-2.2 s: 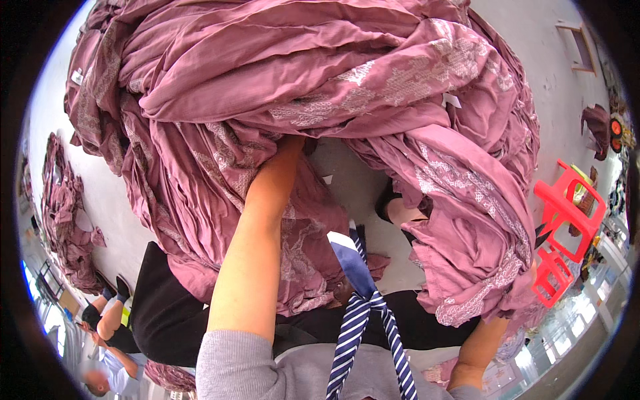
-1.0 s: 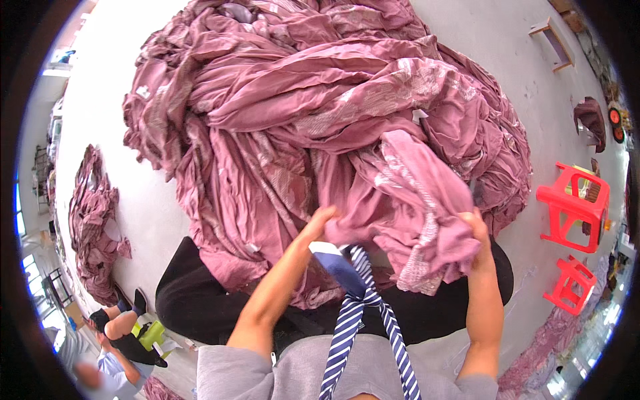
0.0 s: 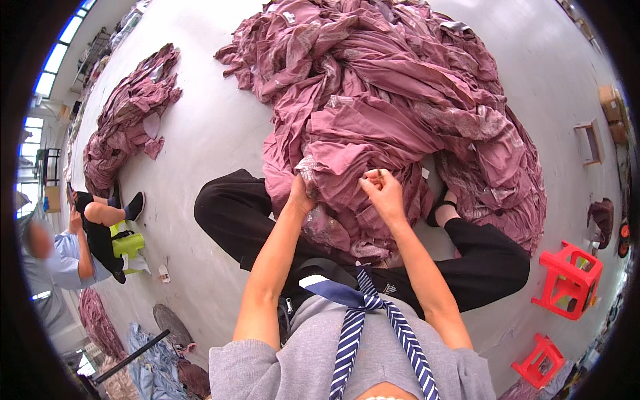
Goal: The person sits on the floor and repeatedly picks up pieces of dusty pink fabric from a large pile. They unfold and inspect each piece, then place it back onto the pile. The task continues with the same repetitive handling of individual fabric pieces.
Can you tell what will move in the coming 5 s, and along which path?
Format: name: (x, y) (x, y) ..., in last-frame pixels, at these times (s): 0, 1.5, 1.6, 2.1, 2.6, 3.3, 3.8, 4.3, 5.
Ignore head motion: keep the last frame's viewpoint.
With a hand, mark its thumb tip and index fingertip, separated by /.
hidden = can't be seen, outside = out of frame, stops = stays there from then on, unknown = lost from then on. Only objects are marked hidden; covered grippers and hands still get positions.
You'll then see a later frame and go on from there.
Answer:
dusty pink lace-trimmed fabric piece: (348, 155) (344, 160) (346, 160) (344, 164) (326, 164) (339, 169) (339, 169) (339, 169) (343, 160)
small thread snips: (378, 178) (379, 193) (376, 193) (381, 186) (366, 194) (373, 206) hidden hidden (371, 209)
left hand: (306, 167)/(320, 163) (334, 172)/(342, 174) (336, 172)/(344, 174) (348, 179)/(355, 183) (354, 183)/(361, 190) (317, 192)/(320, 179) (263, 242)/(263, 237) (263, 237)/(264, 230) (321, 184)/(306, 179)
right hand: (362, 180)/(367, 176) (380, 195)/(387, 191) (376, 196)/(383, 191) (382, 191)/(388, 190) (347, 196)/(352, 184) (360, 204)/(364, 206) (375, 216)/(378, 215) (380, 211)/(381, 217) (361, 206)/(364, 208)

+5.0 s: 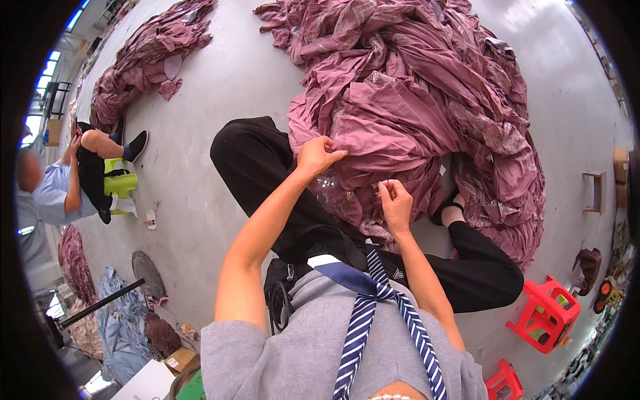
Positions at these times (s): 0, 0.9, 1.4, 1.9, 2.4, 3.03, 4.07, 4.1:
dusty pink lace-trimmed fabric piece: (372, 135) (390, 137) (402, 159) (417, 169) (420, 168) (433, 170) stops
small thread snips: (390, 190) (397, 174) (440, 188) (457, 204) (488, 195) (489, 195) (465, 199) (465, 199)
left hand: (346, 153)/(330, 146) (363, 121)/(370, 123) (404, 165)/(408, 129) (406, 189)/(412, 192) (397, 179)/(401, 177) (446, 206)/(452, 195) (443, 194)/(448, 190) (444, 194)/(449, 190)
right hand: (381, 184)/(382, 187) (371, 172)/(397, 160) (425, 181)/(425, 178) (439, 206)/(438, 205) (471, 192)/(469, 195) (470, 190)/(468, 192) (459, 202)/(474, 195) (459, 203)/(474, 195)

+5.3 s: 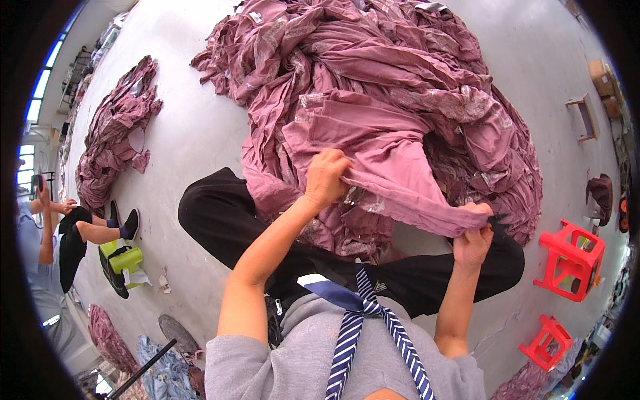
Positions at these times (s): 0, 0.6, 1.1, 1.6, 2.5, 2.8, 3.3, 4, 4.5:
dusty pink lace-trimmed fabric piece: (385, 175) (403, 180) (463, 167) (463, 167) hidden hidden hidden hidden hidden
dusty pink lace-trimmed fabric piece: hidden hidden (393, 191) (401, 181) (377, 167) (353, 173) (346, 169) (357, 169) (369, 165)
small thread snips: (492, 221) hidden hidden hidden hidden (410, 178) (374, 178) (391, 170) (399, 162)
left hand: (344, 180)/(348, 166) (375, 200)/(384, 183) (332, 187)/(333, 181) (321, 212)/(322, 206) (341, 173)/(348, 169) (312, 157)/(321, 154) (317, 155)/(327, 152) (358, 204)/(355, 172) (367, 206)/(360, 168)
right hand: (466, 223)/(471, 213) (433, 206)/(422, 191) (426, 186)/(428, 185) (394, 198)/(416, 193) (399, 143)/(388, 144) (393, 176)/(391, 170) (352, 180)/(350, 179) (375, 174)/(371, 160) (386, 161)/(391, 161)

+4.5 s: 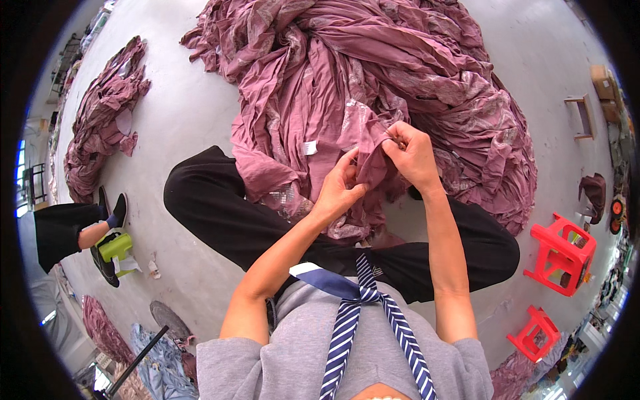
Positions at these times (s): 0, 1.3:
dusty pink lace-trimmed fabric piece: (368, 145) (389, 137)
small thread snips: (400, 143) (409, 166)
left hand: (364, 188)/(357, 148) (377, 159)/(387, 165)
right hand: (386, 142)/(391, 142) (403, 170)/(413, 157)

